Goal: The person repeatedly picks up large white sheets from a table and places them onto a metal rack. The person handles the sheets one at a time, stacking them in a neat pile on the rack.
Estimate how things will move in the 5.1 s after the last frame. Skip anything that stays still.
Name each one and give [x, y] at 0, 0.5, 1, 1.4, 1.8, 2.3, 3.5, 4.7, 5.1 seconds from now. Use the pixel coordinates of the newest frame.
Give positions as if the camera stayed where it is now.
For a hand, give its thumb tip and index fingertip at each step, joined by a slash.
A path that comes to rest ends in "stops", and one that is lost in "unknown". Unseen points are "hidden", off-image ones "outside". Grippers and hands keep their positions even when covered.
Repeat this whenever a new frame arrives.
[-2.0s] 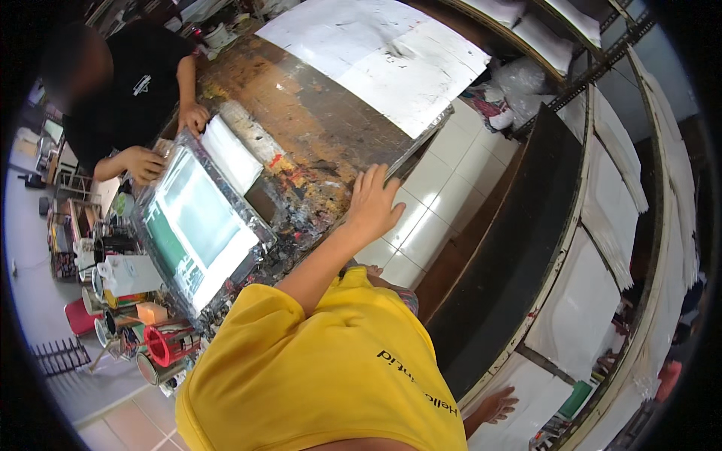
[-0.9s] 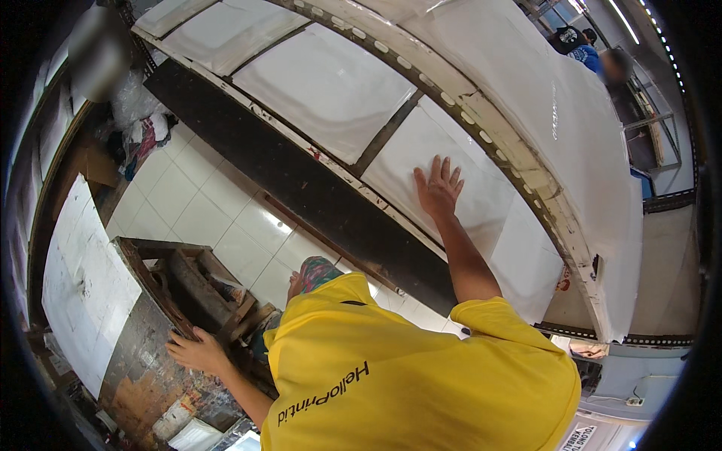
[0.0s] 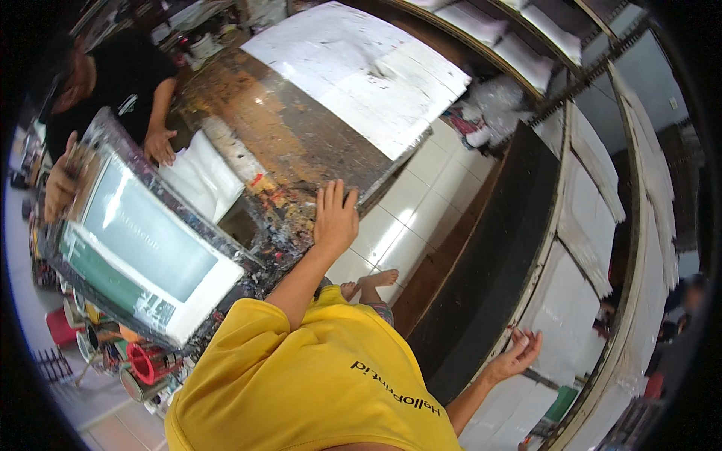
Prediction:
white printed plastic sheet: [205, 175] [205, 175] [265, 148] [433, 204] [545, 318] [491, 414] [577, 294] stops
white printed plastic sheet: hidden hidden hidden hidden hidden hidden [211, 176] [358, 147] [515, 192]
left hand: [353, 212]/[353, 190] [352, 177]/[346, 172] [323, 164]/[316, 158] [420, 259]/[421, 253] [459, 284]/[465, 279] [416, 205]/[415, 194] [383, 209]/[381, 190] [402, 182]/[399, 178] [477, 205]/[483, 195]
right hand: [525, 341]/[534, 332] [463, 286]/[464, 275] [445, 298]/[445, 289] [429, 261]/[437, 246] [523, 328]/[532, 323] outside [518, 389]/[522, 386] [444, 194]/[441, 178] [534, 220]/[535, 213]

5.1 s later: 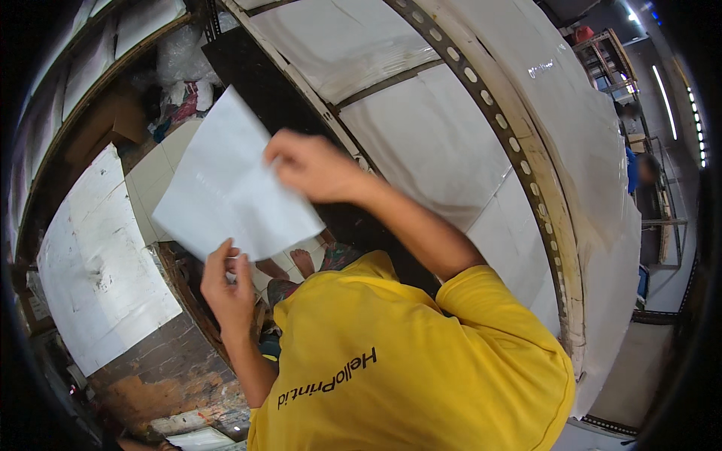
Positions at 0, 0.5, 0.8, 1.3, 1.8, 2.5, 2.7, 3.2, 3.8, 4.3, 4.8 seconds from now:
white printed plastic sheet: [235, 186] [424, 140] [426, 150] [406, 155] [406, 155] [406, 155] [406, 155] [406, 155] [406, 155] hidden hidden
white printed plastic sheet: hidden hidden hidden hidden outside outside [182, 438] [185, 424] [177, 271] [383, 107] [415, 137]
left hand: [235, 258]/[226, 242] [195, 301]/[182, 297] [199, 298]/[189, 298] [200, 297]/[190, 295] [209, 294]/[197, 295] [177, 349]/[169, 354] [180, 359]/[174, 367] [179, 367]/[178, 370] [244, 272]/[236, 266] [186, 294]/[178, 289] [182, 293]/[178, 291]
right hand: [284, 168]/[276, 159] [514, 132]/[519, 128] [518, 146]/[523, 144] [519, 151]/[523, 149] [469, 94]/[468, 87] [227, 195]/[222, 189] [245, 208]/[241, 203] [248, 241]/[243, 236] [221, 240]/[214, 235] [473, 136]/[478, 131] [477, 193]/[481, 194]

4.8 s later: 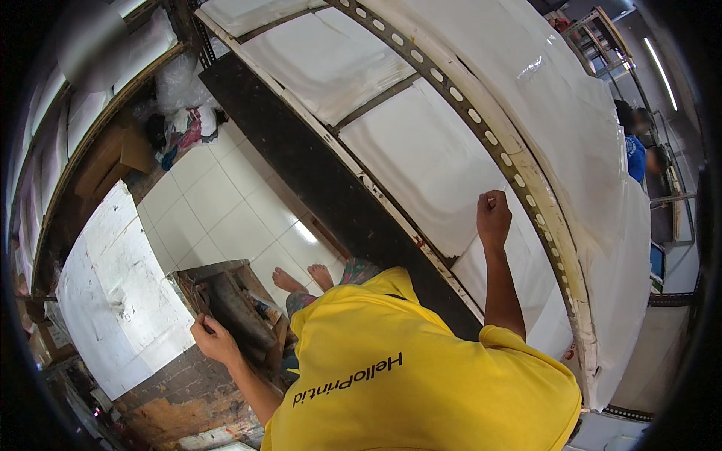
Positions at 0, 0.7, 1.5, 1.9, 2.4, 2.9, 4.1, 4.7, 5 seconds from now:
white printed plastic sheet: hidden outside [197, 429] [171, 388] [158, 213] [263, 62] [318, 52] stops
left hand: [206, 318]/[201, 316] [210, 314]/[206, 313] [200, 371]/[194, 378] [183, 346]/[180, 346] [211, 242]/[203, 232] [164, 286]/[160, 284] [163, 290]/[163, 290] [165, 285]/[161, 286] [175, 360]/[168, 368]
right hand: [483, 197]/[487, 197] [447, 163]/[446, 160] [246, 276]/[238, 268] [206, 295]/[188, 275] [211, 204]/[211, 201] [333, 9]/[335, 3] [450, 60]/[451, 58] [228, 70]/[225, 68] [178, 183]/[174, 182]

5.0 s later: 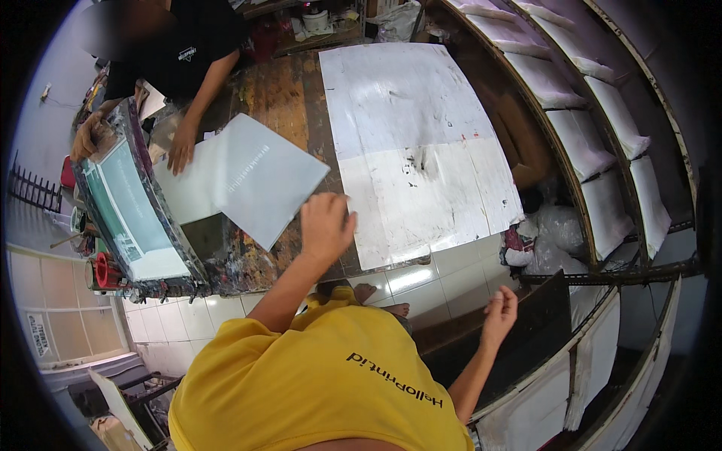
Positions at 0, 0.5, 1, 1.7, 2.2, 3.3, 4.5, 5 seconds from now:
white printed plastic sheet: [262, 178] [286, 183] [501, 282] [551, 362] [535, 405] stops
white printed plastic sheet: hidden hidden hidden hidden hidden [215, 167] [377, 156] [538, 202]
left hand: [350, 216]/[344, 202] [312, 212]/[308, 211] [449, 317]/[451, 311] [434, 221]/[437, 208] [454, 215]/[458, 202] [467, 229]/[468, 219] [408, 179]/[409, 166] [528, 242]/[537, 234]
right hand: [499, 295]/[501, 288] [439, 300]/[442, 292] [466, 318]/[463, 310] [561, 401]/[564, 401] [492, 450]/outside [566, 306]/[565, 305] [488, 210]/[487, 197] [545, 239]/[545, 234]

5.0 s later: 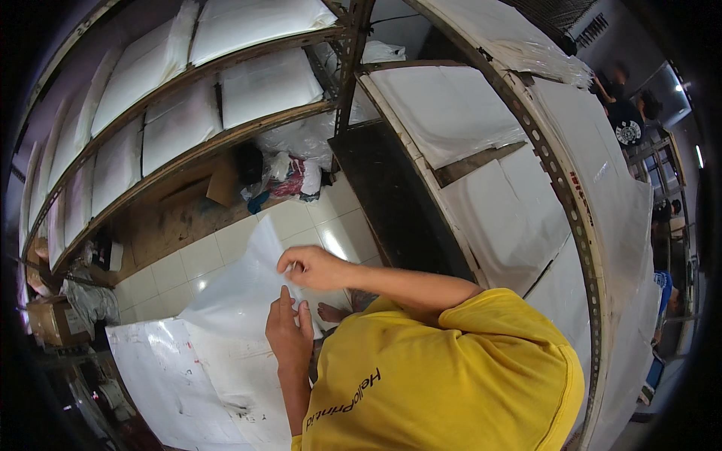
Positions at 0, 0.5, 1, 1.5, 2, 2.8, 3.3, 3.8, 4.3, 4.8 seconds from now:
white printed plastic sheet: [243, 288] [388, 97] [444, 111] [444, 108] [444, 108] [444, 108] [444, 108] [444, 108] [444, 108] hidden
white printed plastic sheet: hidden hidden hidden hidden hidden outside outside [229, 419] [276, 266] [408, 85]
left hand: [295, 307]/[283, 291] [248, 326]/[234, 318] [245, 330]/[232, 323] [246, 330]/[234, 322] [257, 329]/[242, 321] [281, 397]/[270, 400] outside [256, 350]/[247, 349] [269, 322]/[247, 314] [229, 345]/[216, 345]
right hand: [289, 275]/[282, 270] [451, 86]/[450, 81] [527, 136]/[529, 139] [535, 139]/[536, 143] [517, 113]/[521, 105] [221, 223]/[219, 225] [235, 263]/[235, 264] [262, 313]/[256, 309] [308, 216]/[302, 213] [468, 91]/[466, 88]

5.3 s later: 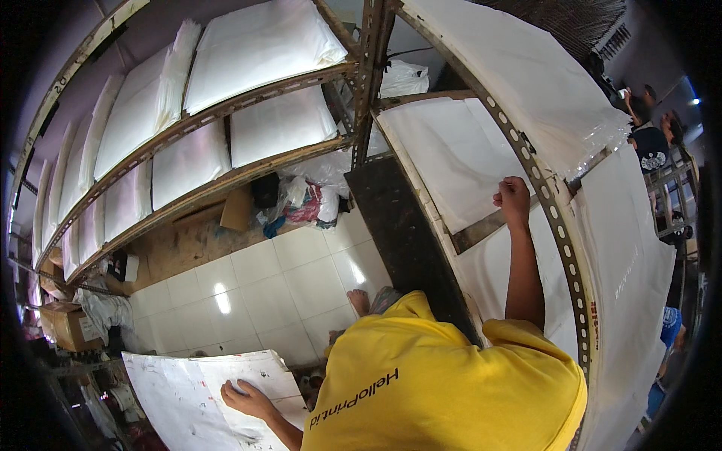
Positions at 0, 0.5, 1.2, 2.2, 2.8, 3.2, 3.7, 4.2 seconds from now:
white printed plastic sheet: hidden hidden hidden outside outside outside [190, 416] [78, 219]
left hand: [238, 383]/[227, 383] [241, 384]/[230, 384] [243, 377]/[235, 380] [270, 445]/[270, 445] outside [274, 450]/[275, 450] [227, 370]/[224, 367] [228, 400]/[225, 403]
right hand: [502, 182]/[503, 180] [514, 195]/[516, 193] [226, 268]/[226, 264] [257, 367]/[257, 363] [253, 365]/[255, 361] [250, 379]/[246, 377] [213, 364]/[220, 361] [107, 152]/[108, 146]

